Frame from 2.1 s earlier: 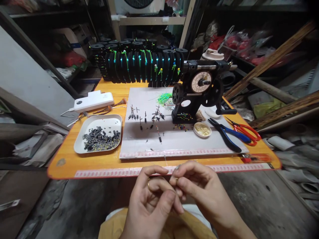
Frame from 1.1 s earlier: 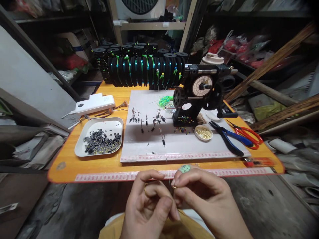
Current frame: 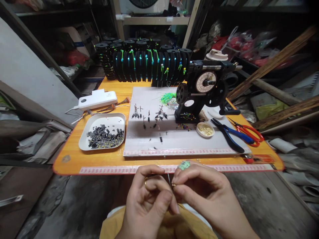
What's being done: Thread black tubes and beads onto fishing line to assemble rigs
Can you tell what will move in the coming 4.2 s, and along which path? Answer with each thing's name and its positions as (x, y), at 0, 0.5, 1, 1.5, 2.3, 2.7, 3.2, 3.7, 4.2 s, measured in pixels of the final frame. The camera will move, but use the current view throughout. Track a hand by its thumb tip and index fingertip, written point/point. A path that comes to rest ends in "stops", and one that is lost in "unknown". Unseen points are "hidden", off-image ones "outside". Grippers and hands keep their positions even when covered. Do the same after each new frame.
fishing line rig with black tube and beads: (161, 139) (153, 141) (143, 142) (145, 145) (155, 144) (160, 144) (157, 147) (159, 144) (168, 143)
small brass swivel: (173, 185) (172, 184) (169, 194) (169, 186) (169, 175) (170, 177) (172, 176) (174, 175) hidden
left hand: (169, 188)/(162, 175) (169, 189)/(161, 175) (162, 192)/(156, 185) (169, 191)/(176, 193) (171, 173)/(162, 171) (168, 179)/(165, 169) (167, 179)/(176, 186) (165, 173)/(171, 178) (166, 168)/(172, 161)
right hand: (173, 189)/(177, 191) (171, 186)/(172, 188) (178, 194)/(173, 186) (185, 217)/(185, 232) (174, 171)/(181, 174) (174, 172)/(184, 176) (174, 183)/(184, 175) (179, 180)/(180, 179) (190, 176)/(192, 180)

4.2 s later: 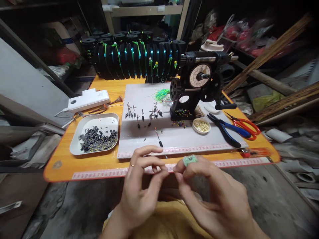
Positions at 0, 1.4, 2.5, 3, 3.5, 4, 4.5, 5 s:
fishing line rig with black tube and beads: (161, 143) (153, 147) (145, 145) (149, 147) (144, 150) stops
left hand: (161, 169)/(166, 163) (159, 162)/(163, 172) (156, 159)/(162, 162) (158, 159)/(162, 164) (150, 166)/(156, 174) (151, 164)/(156, 173) stops
right hand: (185, 177)/(186, 183) (191, 183)/(167, 172) (178, 167)/(170, 171) (184, 167)/(183, 174) (170, 170)/(161, 156) (183, 165)/(168, 163) (180, 168)/(170, 154) (183, 170)/(168, 162)

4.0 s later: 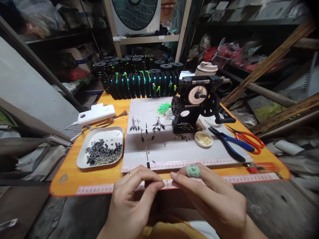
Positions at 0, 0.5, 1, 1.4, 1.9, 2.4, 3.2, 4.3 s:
fishing line rig with black tube and beads: (148, 165) (148, 164) (149, 164) (151, 164) (154, 161) (154, 161) (150, 156) (151, 161)
left hand: (155, 179)/(161, 189) (156, 178)/(162, 189) (156, 178)/(163, 188) (159, 178)/(165, 188) (162, 176)/(170, 179) (168, 177)/(171, 179) (165, 173)/(168, 176) (163, 174)/(167, 175)
right hand: (187, 181)/(172, 178) (184, 183)/(174, 170) (188, 186)/(172, 177) (184, 177)/(182, 183) (181, 179)/(169, 177) (179, 173)/(171, 175) (179, 170)/(176, 176) (175, 171)/(172, 177)

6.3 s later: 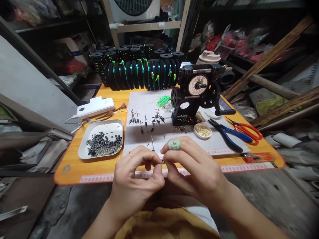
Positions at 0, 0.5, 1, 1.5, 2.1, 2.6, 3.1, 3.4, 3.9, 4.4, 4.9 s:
fishing line rig with black tube and beads: (153, 150) (153, 151) (154, 152) (149, 154) (147, 151) (154, 151) (154, 151) (154, 150) (156, 146) (155, 139) (156, 139)
left hand: (155, 163)/(160, 168) (158, 163)/(157, 166) (158, 167)/(163, 170) (155, 169)/(155, 175) (153, 165)/(157, 167) (158, 166)/(161, 171) (162, 167)/(164, 169) (159, 165)/(163, 166) (161, 160)/(167, 154) (160, 156)/(168, 153) (158, 153)/(160, 156)
right hand: (168, 163)/(165, 167) (167, 167)/(160, 163) (171, 165)/(168, 167) (171, 165)/(171, 170) (165, 165)/(163, 170) (162, 169)/(167, 177) (172, 165)/(165, 165) (173, 166)/(170, 167) (176, 158)/(175, 163) (174, 153)/(173, 156) (170, 154)/(168, 156)

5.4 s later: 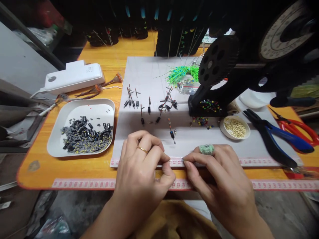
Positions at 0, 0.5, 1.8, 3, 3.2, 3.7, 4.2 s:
fishing line rig with black tube and beads: (172, 134) (180, 141) (188, 140) (180, 173) (189, 178) (190, 175) (190, 179)
left hand: (160, 157)/(165, 165) (159, 157)/(164, 165) (160, 156)/(164, 161) (193, 203)/(203, 190) unknown
right hand: (189, 159)/(188, 163) (203, 161)/(200, 163) (203, 162)/(201, 161) (224, 227)/(222, 236) outside outside/(202, 238) outside

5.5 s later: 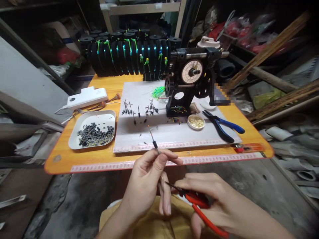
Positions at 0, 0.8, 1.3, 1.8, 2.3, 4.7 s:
fishing line rig with black tube and beads: (155, 144) (152, 144) (149, 145) (146, 147) (151, 146) (135, 141)
orange-handled scissors: (197, 204) (230, 145) (242, 122) (246, 124) (246, 124) hidden
left hand: (165, 153)/(177, 162) (161, 152)/(173, 163) (158, 155)/(168, 161) (160, 166)/(168, 170) (157, 170)/(164, 182) (83, 127)/(85, 129)

